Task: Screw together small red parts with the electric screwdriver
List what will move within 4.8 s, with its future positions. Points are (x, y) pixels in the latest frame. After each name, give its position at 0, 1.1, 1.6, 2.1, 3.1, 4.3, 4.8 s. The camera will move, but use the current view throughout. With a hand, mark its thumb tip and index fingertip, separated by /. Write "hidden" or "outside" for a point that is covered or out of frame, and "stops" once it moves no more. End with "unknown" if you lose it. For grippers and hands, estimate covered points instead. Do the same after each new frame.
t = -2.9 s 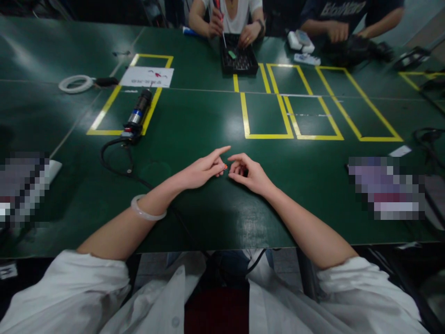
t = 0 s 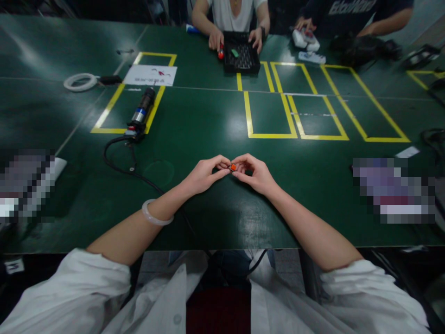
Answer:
black corded electric screwdriver: (142, 111) (142, 111) (142, 111) (172, 123) (235, 147) (204, 135) (138, 111)
small red part: (233, 168) (231, 168) (231, 169) (231, 168) (231, 172) (199, 157) (135, 133)
left hand: (230, 171)/(231, 168) (231, 170)/(229, 169) (177, 136)/(165, 115) unknown

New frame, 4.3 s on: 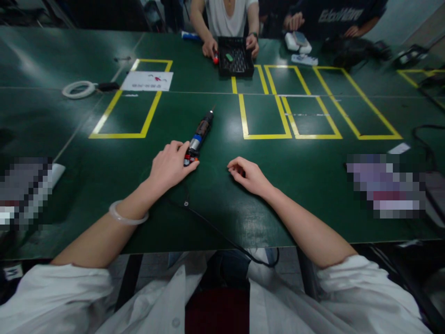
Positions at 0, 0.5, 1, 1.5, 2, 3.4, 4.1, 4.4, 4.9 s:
black corded electric screwdriver: (198, 137) (134, 117) (129, 114) stops
small red part: (195, 159) (132, 137) (127, 131) (219, 160) (227, 170) stops
left hand: (198, 162)/(189, 144) (140, 137)/(126, 128) (132, 133)/(124, 131) (217, 158)/(223, 150) (226, 169)/(232, 154) (226, 172)/(227, 169) (227, 171)/(227, 169) (227, 172)/(227, 169) (170, 139)/(159, 120)

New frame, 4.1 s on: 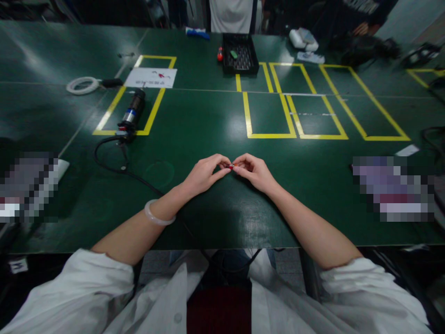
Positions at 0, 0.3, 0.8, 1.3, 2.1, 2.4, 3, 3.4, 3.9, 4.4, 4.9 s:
black corded electric screwdriver: (132, 112) (132, 112) (132, 112) (133, 112) (211, 138) (230, 145) (232, 145) (232, 145) (199, 130) (132, 113) (130, 113)
small red part: (231, 167) (231, 168) (230, 168) (229, 169) (230, 166) (230, 169) (230, 169) (230, 168) (194, 152) (131, 133) (130, 134)
left hand: (231, 170)/(230, 168) (231, 171)/(230, 168) (173, 136)/(163, 117) (136, 139)/(128, 126) (213, 167)/(208, 148) (227, 174)/(225, 155) (227, 174)/(226, 154) (231, 170)/(224, 155) (196, 154)/(187, 139) (137, 132)/(122, 125) (137, 137)/(126, 132)

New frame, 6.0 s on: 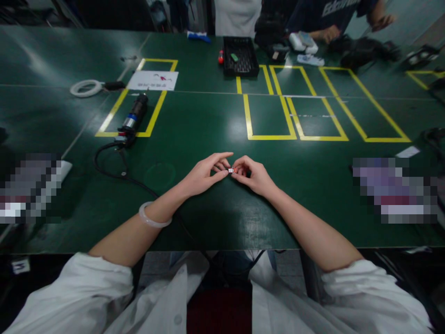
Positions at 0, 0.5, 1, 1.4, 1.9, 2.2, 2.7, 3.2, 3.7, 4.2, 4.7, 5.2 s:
black corded electric screwdriver: (133, 118) (133, 118) (133, 118) (133, 118) (133, 118) (133, 118) (138, 118) (199, 136) (232, 147) (232, 147) (231, 146) (175, 128)
small red part: (230, 171) (230, 171) (231, 170) (230, 169) (231, 170) (230, 171) (229, 172) (230, 169) (230, 171) (231, 170) (229, 169) (172, 149)
left hand: (229, 172)/(234, 156) (229, 172)/(233, 159) (229, 173)/(231, 170) (229, 172)/(230, 169) (221, 165)/(223, 153) (159, 135)/(142, 117) (148, 147)/(136, 134) (205, 164)/(196, 145) (229, 176)/(226, 154) (231, 176)/(226, 154) (229, 172)/(223, 153) (177, 150)/(167, 133)

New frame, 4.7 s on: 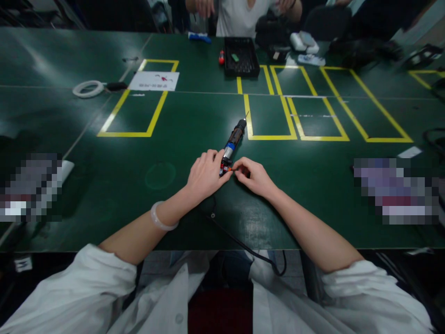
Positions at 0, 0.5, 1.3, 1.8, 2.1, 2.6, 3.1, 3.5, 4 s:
black corded electric screwdriver: (231, 146) (175, 128) (132, 116) stops
small red part: (229, 169) (172, 148) (131, 136) (176, 135) (228, 164) (232, 170) stops
left hand: (229, 172)/(224, 153) (177, 150)/(168, 133) (137, 138)/(127, 132) (174, 132)/(176, 132) (230, 167)/(235, 152) (229, 176)/(236, 156) (228, 173)/(235, 157) (228, 174)/(230, 170) (229, 173)/(231, 167)

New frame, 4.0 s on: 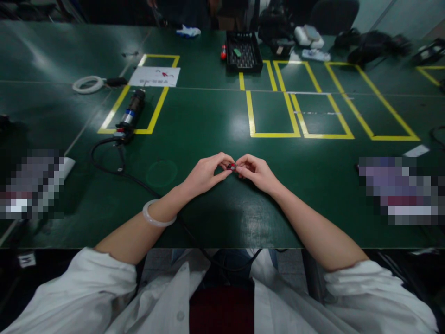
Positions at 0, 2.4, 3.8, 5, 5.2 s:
black corded electric screwdriver: (130, 113) (156, 120) (238, 146) (137, 114) (132, 112)
small red part: (233, 168) (232, 170) (233, 170) (134, 133) (130, 132)
left hand: (231, 171)/(233, 165) (169, 147)/(158, 134) (234, 175)/(231, 154) (142, 133)/(128, 121) (138, 132)/(122, 121)

